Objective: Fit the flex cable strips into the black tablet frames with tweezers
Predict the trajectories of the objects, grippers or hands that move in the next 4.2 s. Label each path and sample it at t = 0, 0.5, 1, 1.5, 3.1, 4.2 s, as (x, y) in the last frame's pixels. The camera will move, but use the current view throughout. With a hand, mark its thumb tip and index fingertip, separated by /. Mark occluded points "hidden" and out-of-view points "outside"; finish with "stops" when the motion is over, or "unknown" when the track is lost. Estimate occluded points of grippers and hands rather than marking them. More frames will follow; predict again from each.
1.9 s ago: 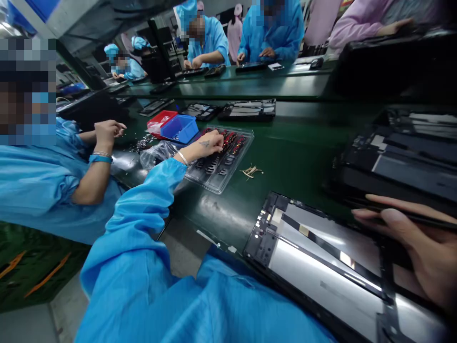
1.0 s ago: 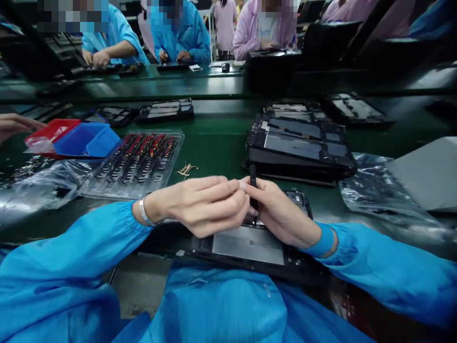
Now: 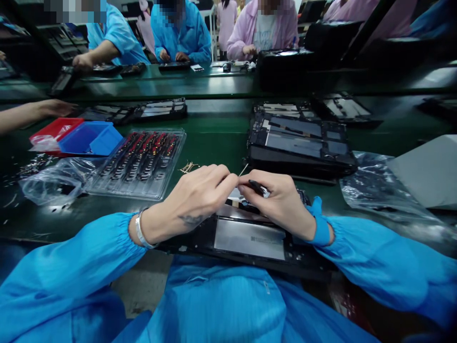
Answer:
black tweezers: (256, 188) (258, 177) (259, 178) (272, 165) hidden (286, 184)
black flex cable strip: (240, 181) (245, 194) (239, 180) (251, 175) hidden (253, 184)
tan paper backing strip: (243, 171) (188, 166) hidden hidden hidden hidden
left hand: (229, 183)/(231, 185) (180, 165)/(185, 166) (244, 165)/(243, 175) (252, 181)/(245, 157) (176, 249)/(183, 238) (227, 184)/(236, 181)
right hand: (240, 186)/(234, 190) (236, 180)/(237, 182) (239, 176)/(236, 178) (247, 166)/(249, 174) unknown

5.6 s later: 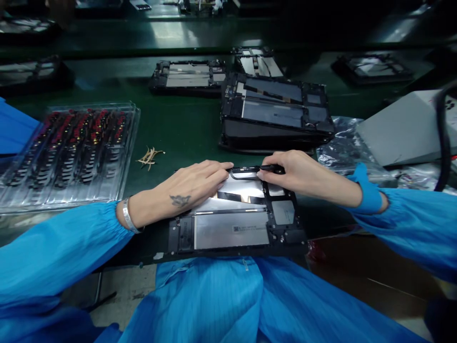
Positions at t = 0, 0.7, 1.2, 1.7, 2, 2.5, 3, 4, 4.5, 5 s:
black tablet frame: (236, 212) (236, 209) (236, 210) (236, 209) (235, 210) (235, 211) (235, 212) (239, 204) hidden (283, 180)
black tweezers: (270, 169) (271, 168) (270, 168) (272, 167) (271, 167) (267, 169) (264, 169) (253, 258) hidden (384, 206)
black flex cable strip: (244, 176) (244, 177) (246, 177) (245, 176) (245, 176) (245, 176) (245, 176) (259, 167) hidden hidden
left hand: (220, 186)/(224, 183) (217, 185)/(222, 181) (217, 187)/(220, 184) (222, 183)/(226, 180) (218, 183)/(233, 175) (216, 183)/(232, 176) (220, 184)/(236, 177) (247, 156)/(247, 153) (259, 147)/(232, 154) (222, 139)/(204, 177)
right hand: (256, 174)/(260, 177) (257, 172)/(262, 178) (257, 173)/(262, 178) (258, 172)/(263, 178) (259, 173)/(267, 177) (259, 173)/(268, 179) (260, 172)/(268, 178) (241, 260)/(220, 257) unknown

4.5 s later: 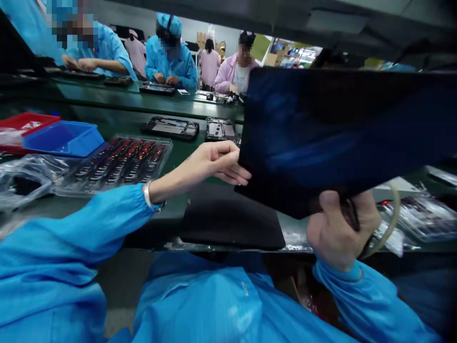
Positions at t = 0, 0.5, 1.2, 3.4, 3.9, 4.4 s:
black tablet frame: (336, 138) (264, 185) (262, 187) (236, 205) (232, 207) (228, 206)
black tweezers: (352, 213) (312, 200) (303, 200) (281, 177) (260, 179) (259, 180)
left hand: (250, 157)/(239, 163) (233, 160)/(221, 177) (232, 165)/(221, 178) (248, 123)/(254, 121) (223, 189)/(227, 188) (224, 186)/(228, 188)
right hand: (320, 191)/(332, 180) (291, 186)/(286, 175) (282, 188)/(278, 178) (271, 176)/(267, 173) (245, 181)/(242, 181) (246, 184)/(241, 182)

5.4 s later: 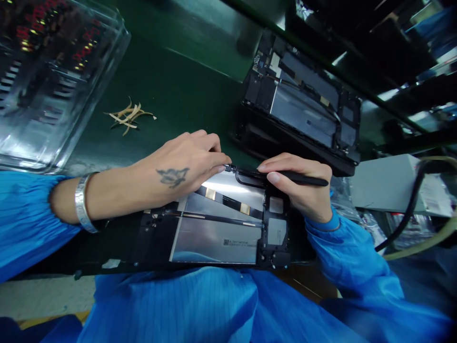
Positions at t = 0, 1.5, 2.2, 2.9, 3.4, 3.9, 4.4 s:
black tablet frame: (218, 217) (216, 217) (217, 217) (217, 219) (243, 220) (272, 225) (247, 222)
black tweezers: (293, 178) (293, 178) (293, 178) (293, 179) (332, 167) (311, 181) (293, 184)
black flex cable strip: (249, 183) (248, 182) (249, 183) (248, 183) (262, 185) (284, 188) (267, 186)
left hand: (223, 165)/(225, 165) (222, 164)/(223, 165) (218, 164)/(224, 164) (214, 167)/(228, 165) (224, 171)/(239, 173) (228, 170)/(242, 166) (219, 187)/(229, 189)
right hand: (265, 175)/(261, 171) (264, 176)/(258, 172) (264, 176)/(259, 171) (267, 176)/(262, 170) (332, 146)/(301, 151) (289, 172)/(283, 168) (269, 182)/(262, 174)

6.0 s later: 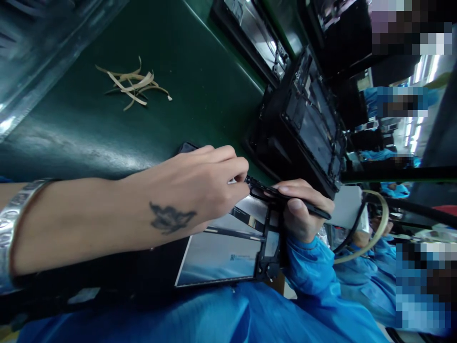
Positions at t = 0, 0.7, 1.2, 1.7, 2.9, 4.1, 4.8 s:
black tablet frame: (221, 233) (229, 233) (231, 232) (230, 232) (229, 232) (237, 235) (226, 215)
black tweezers: (298, 203) (316, 184) (303, 187) (300, 188) (302, 185) (307, 198) (438, 259)
black flex cable strip: (261, 196) (267, 197) (267, 196) (266, 196) (266, 196) (265, 195) (259, 185)
left hand: (219, 193)/(236, 196) (225, 186)/(248, 187) (223, 187)/(245, 187) (225, 187)/(245, 187) (226, 186)/(245, 187) (245, 176)/(252, 175) (253, 173)/(241, 171)
right hand: (285, 200)/(275, 191) (289, 178)/(282, 171) (280, 181)/(274, 178) (278, 182)/(272, 177) (281, 179)/(272, 176) (277, 194)/(272, 187) (392, 229)/(404, 214)

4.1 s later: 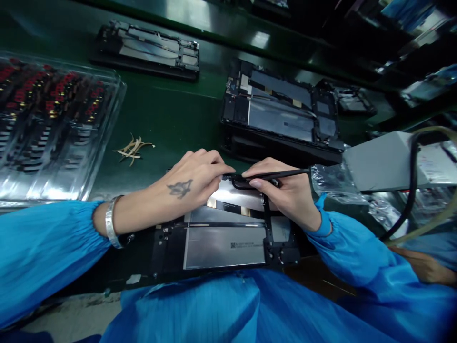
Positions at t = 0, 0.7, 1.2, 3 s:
black tablet frame: (227, 225) (225, 213) (250, 211) (231, 215)
black tweezers: (275, 175) (384, 191) (295, 258) hidden
black flex cable strip: (244, 186) (246, 179) (285, 157) hidden
left hand: (222, 177)/(234, 172) (232, 171)/(227, 172) (264, 156)/(253, 150) (236, 169)/(234, 148)
right hand: (248, 181)/(242, 178) (333, 177)/(321, 163) (271, 259)/(258, 262) unknown

